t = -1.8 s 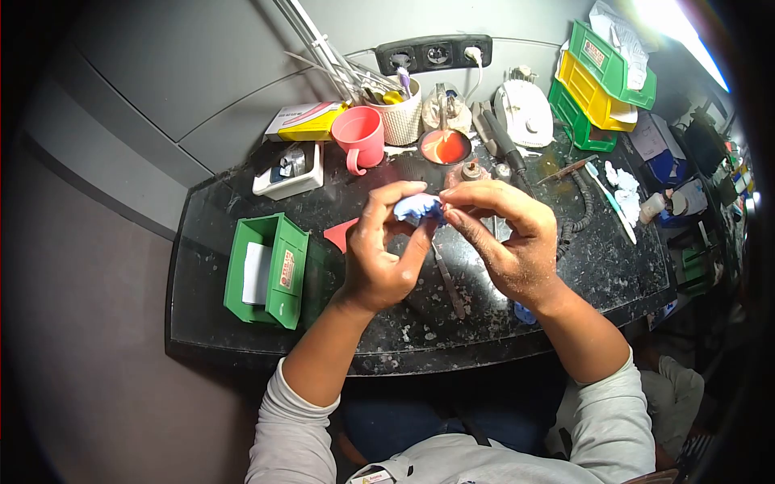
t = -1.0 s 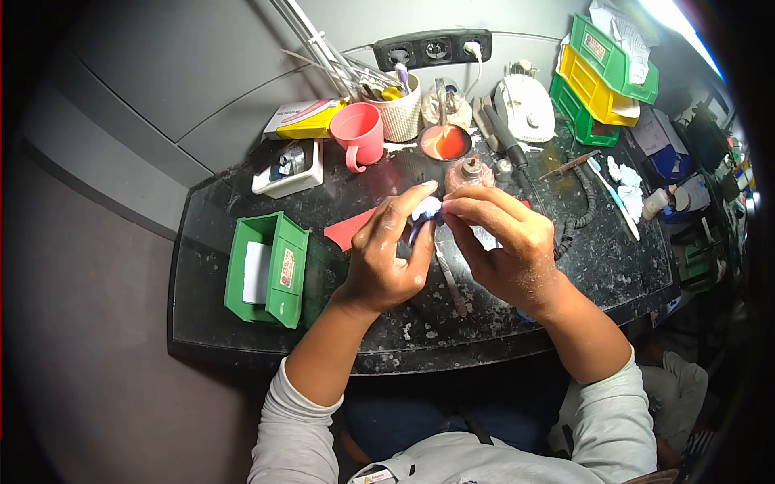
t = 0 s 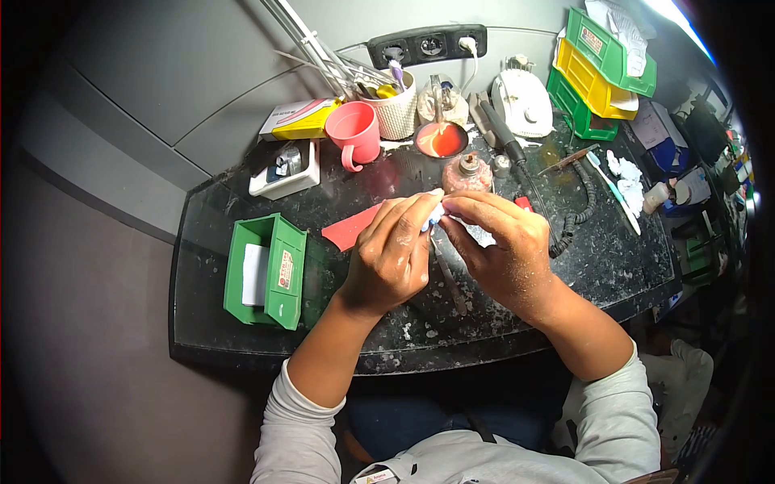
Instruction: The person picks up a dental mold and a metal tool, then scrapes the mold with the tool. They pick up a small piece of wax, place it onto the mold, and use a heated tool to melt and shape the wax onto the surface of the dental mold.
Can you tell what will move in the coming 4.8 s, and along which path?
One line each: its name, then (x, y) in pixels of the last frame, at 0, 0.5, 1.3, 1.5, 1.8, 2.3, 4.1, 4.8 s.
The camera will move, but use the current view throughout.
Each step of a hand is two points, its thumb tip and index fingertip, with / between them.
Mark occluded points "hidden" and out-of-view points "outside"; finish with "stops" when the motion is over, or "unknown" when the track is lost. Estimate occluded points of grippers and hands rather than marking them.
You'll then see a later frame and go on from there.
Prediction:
blue dental mold: (432, 217) (424, 218) (419, 223) (420, 221) (416, 206) (421, 204) hidden (423, 205)
left hand: (421, 218)/(434, 189) (415, 218)/(426, 191) (419, 222)/(422, 197) (418, 220)/(423, 194) (419, 215)/(415, 180) (432, 213)/(423, 178) unknown
right hand: (451, 218)/(455, 202) (443, 224)/(445, 202) (442, 227)/(441, 211) (441, 226)/(440, 207) (438, 225)/(438, 195) (449, 209)/(450, 192) unknown

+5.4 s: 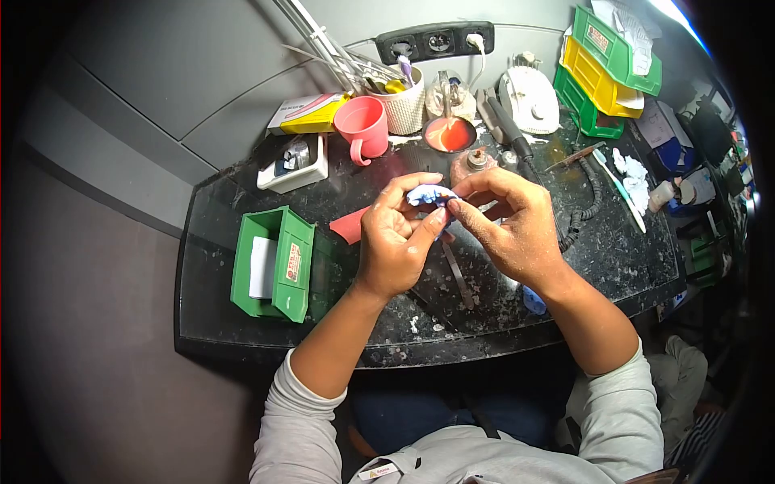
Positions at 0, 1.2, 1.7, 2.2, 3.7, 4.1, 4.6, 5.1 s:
blue dental mold: (431, 198) (419, 208) (407, 231) (403, 240) stops
left hand: (444, 209)/(439, 175) (398, 210)/(431, 169) (391, 196)/(430, 176) (392, 186)/(435, 179) (397, 189)/(438, 195) (397, 190)/(438, 192) (398, 194)/(437, 198) (405, 207)/(443, 197)

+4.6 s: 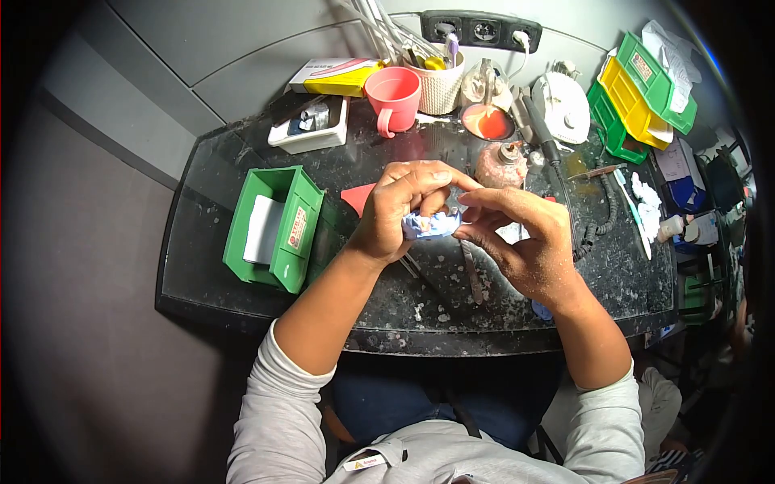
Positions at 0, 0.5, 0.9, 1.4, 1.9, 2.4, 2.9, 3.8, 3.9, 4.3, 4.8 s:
blue dental mold: (431, 224) (431, 227) (432, 226) (434, 219) (440, 186) (457, 180) (443, 201) (441, 212) stops
left hand: (434, 171)/(471, 183) (443, 186)/(481, 183) (441, 176)/(476, 177) (433, 157)/(469, 167) (438, 147)/(458, 146) (446, 155)/(462, 147) (450, 167)/(476, 162) (452, 177)/(468, 188) (451, 178)/(467, 190) (451, 181)/(466, 191) (453, 185)/(465, 191)
right hand: (464, 230)/(463, 191) (464, 238)/(466, 204) (465, 233)/(465, 204) (467, 226)/(464, 198) (465, 224)/(466, 186) (474, 211)/(479, 170) (471, 218)/(478, 182) (470, 222)/(470, 203) stops

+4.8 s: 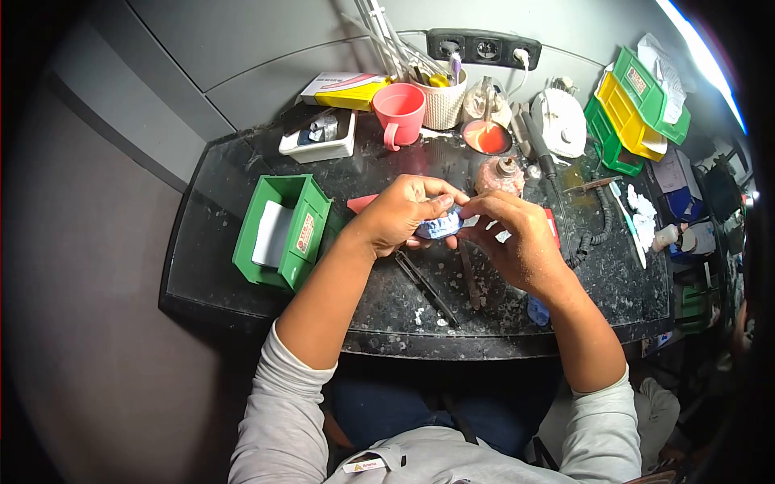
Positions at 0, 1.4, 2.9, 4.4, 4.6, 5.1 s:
left hand: (453, 196)/(465, 202) (456, 209)/(464, 204) (455, 215)/(466, 206) stops

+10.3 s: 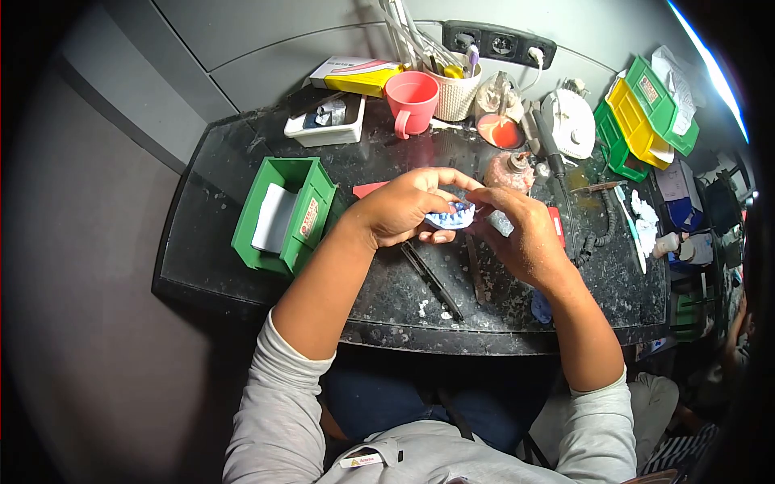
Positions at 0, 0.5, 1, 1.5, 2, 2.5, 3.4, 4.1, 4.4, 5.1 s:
right hand: (475, 224)/(473, 199) (474, 226)/(472, 202) (478, 219)/(477, 194) (477, 222)/(477, 190) (476, 223)/(478, 193) (476, 222)/(479, 195) (475, 222)/(478, 195) (467, 233)/(474, 209) stops

